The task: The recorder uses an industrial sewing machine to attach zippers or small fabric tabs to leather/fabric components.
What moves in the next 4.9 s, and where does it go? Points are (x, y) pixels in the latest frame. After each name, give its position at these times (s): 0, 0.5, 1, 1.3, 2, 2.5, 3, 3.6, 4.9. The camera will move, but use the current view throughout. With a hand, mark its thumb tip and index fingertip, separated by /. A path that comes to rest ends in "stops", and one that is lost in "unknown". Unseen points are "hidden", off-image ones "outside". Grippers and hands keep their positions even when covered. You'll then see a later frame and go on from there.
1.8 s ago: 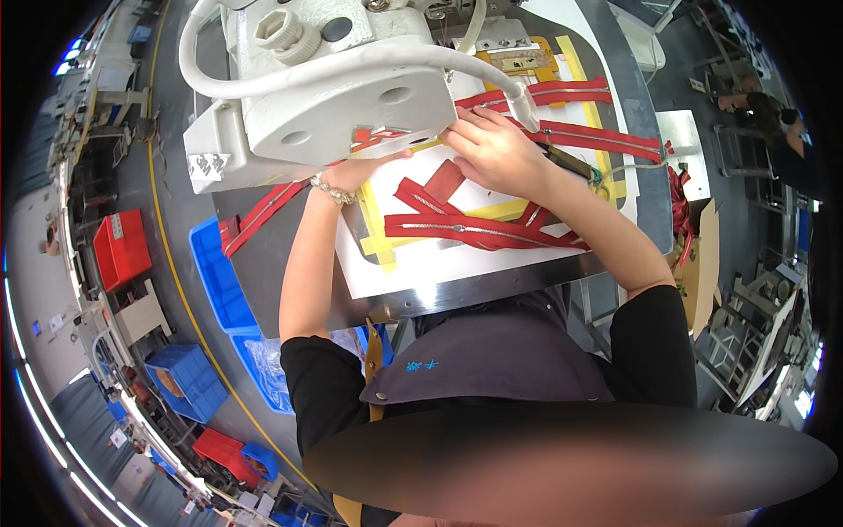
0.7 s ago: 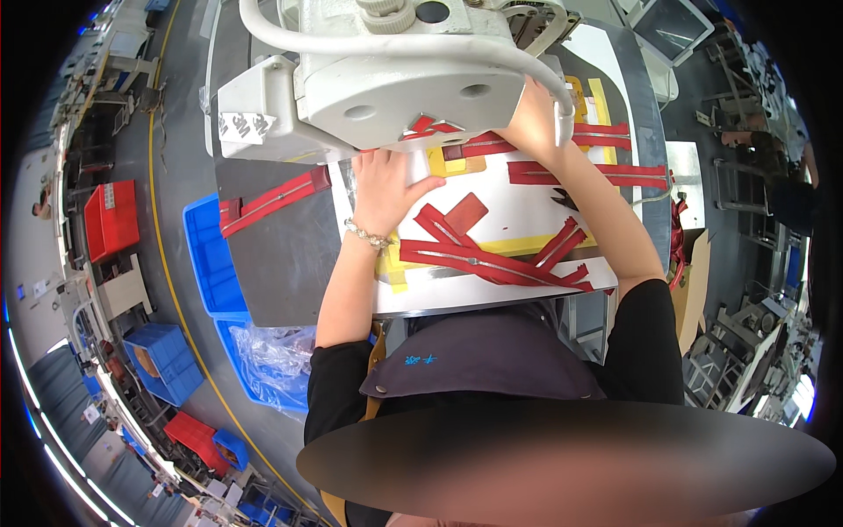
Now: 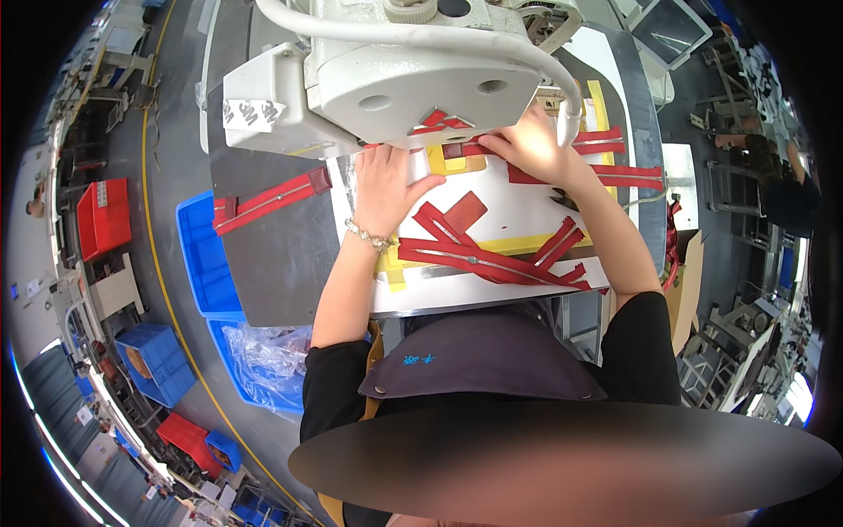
red zipper with leather end tab: (533, 142) (533, 145) (550, 168) (576, 180) (505, 235) (479, 240) stops
left hand: (443, 182)/(413, 149) (444, 182)/(418, 144) (440, 179)/(415, 143) (451, 182)/(444, 157) (427, 195)/(449, 165) (436, 187)/(450, 163) (446, 190)/(452, 161) (445, 188)/(451, 161) (425, 172)/(429, 165)
right hand: (487, 144)/(483, 125) (476, 132)/(491, 134) (479, 168)/(483, 165) (531, 185)/(535, 186) (464, 222)/(486, 230) (464, 211)/(465, 226) (461, 217)/(463, 224) (463, 218)/(461, 224) (466, 223)/(463, 226)

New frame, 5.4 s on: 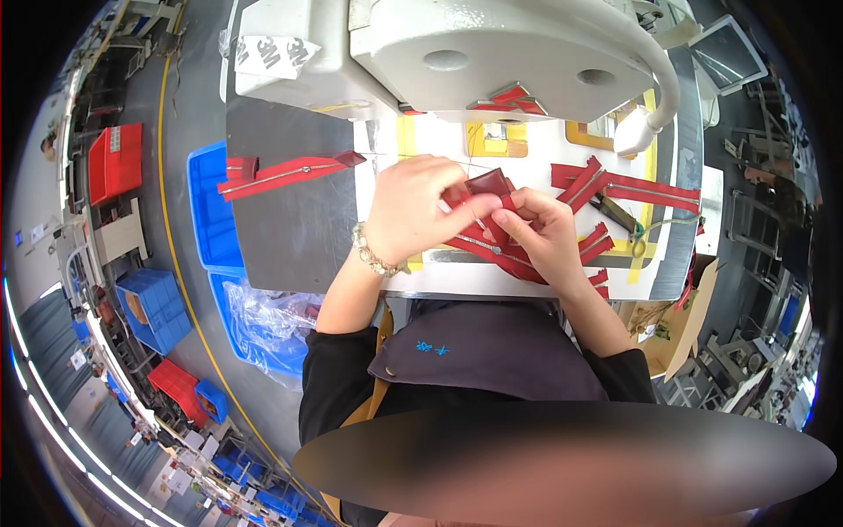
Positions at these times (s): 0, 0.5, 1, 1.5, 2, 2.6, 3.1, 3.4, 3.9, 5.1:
red zipper with leather end tab: (514, 227) (519, 214) (504, 187) (433, 222) (432, 217) (426, 218) (427, 228) (429, 228) (431, 232) (433, 238)
red zipper with leather end tab: (287, 173) (287, 173) (287, 173) (287, 173) (287, 173) (287, 173) (233, 194) (230, 211) (284, 266) (290, 273)
left hand: (473, 197)/(459, 187) (469, 172)/(466, 136) (437, 145)/(435, 122) (416, 150)/(413, 127) (411, 160)/(420, 128) (402, 176)/(403, 150) (274, 179)/(266, 160) (269, 185)/(258, 187) (300, 235)/(296, 200) (296, 237)/(300, 201)
right hand: (495, 214)/(493, 215) (512, 228)/(521, 212) (570, 245)/(584, 239) (467, 312)/(454, 301) (440, 319)/(441, 314) (426, 316)/(424, 305) (426, 307)/(419, 299) stops

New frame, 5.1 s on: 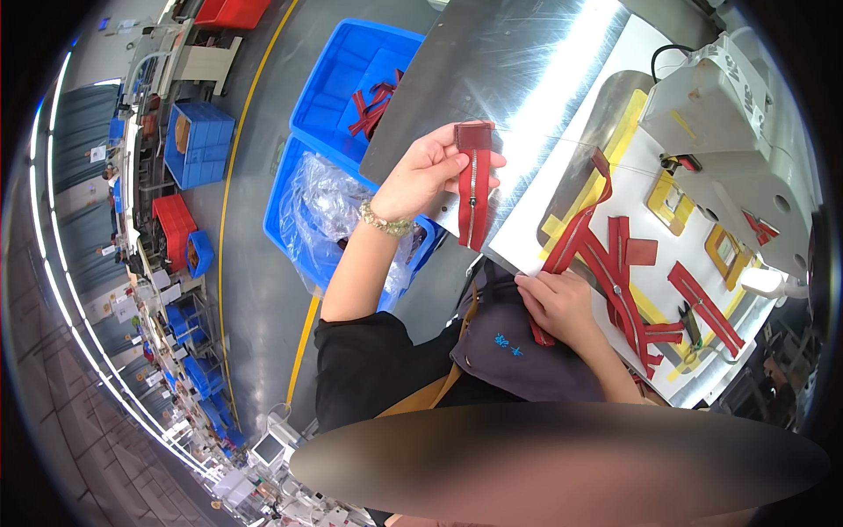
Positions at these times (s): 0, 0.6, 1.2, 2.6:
red zipper with leather end tab: (474, 187) (468, 184) (464, 183) (447, 162)
left hand: (467, 157)/(489, 129) (471, 148)/(488, 130) (478, 161)/(488, 131) (591, 204)/(590, 179)
right hand: (524, 290)/(524, 282) (523, 288)/(524, 282) (523, 288)/(523, 281) (517, 301)/(523, 300)

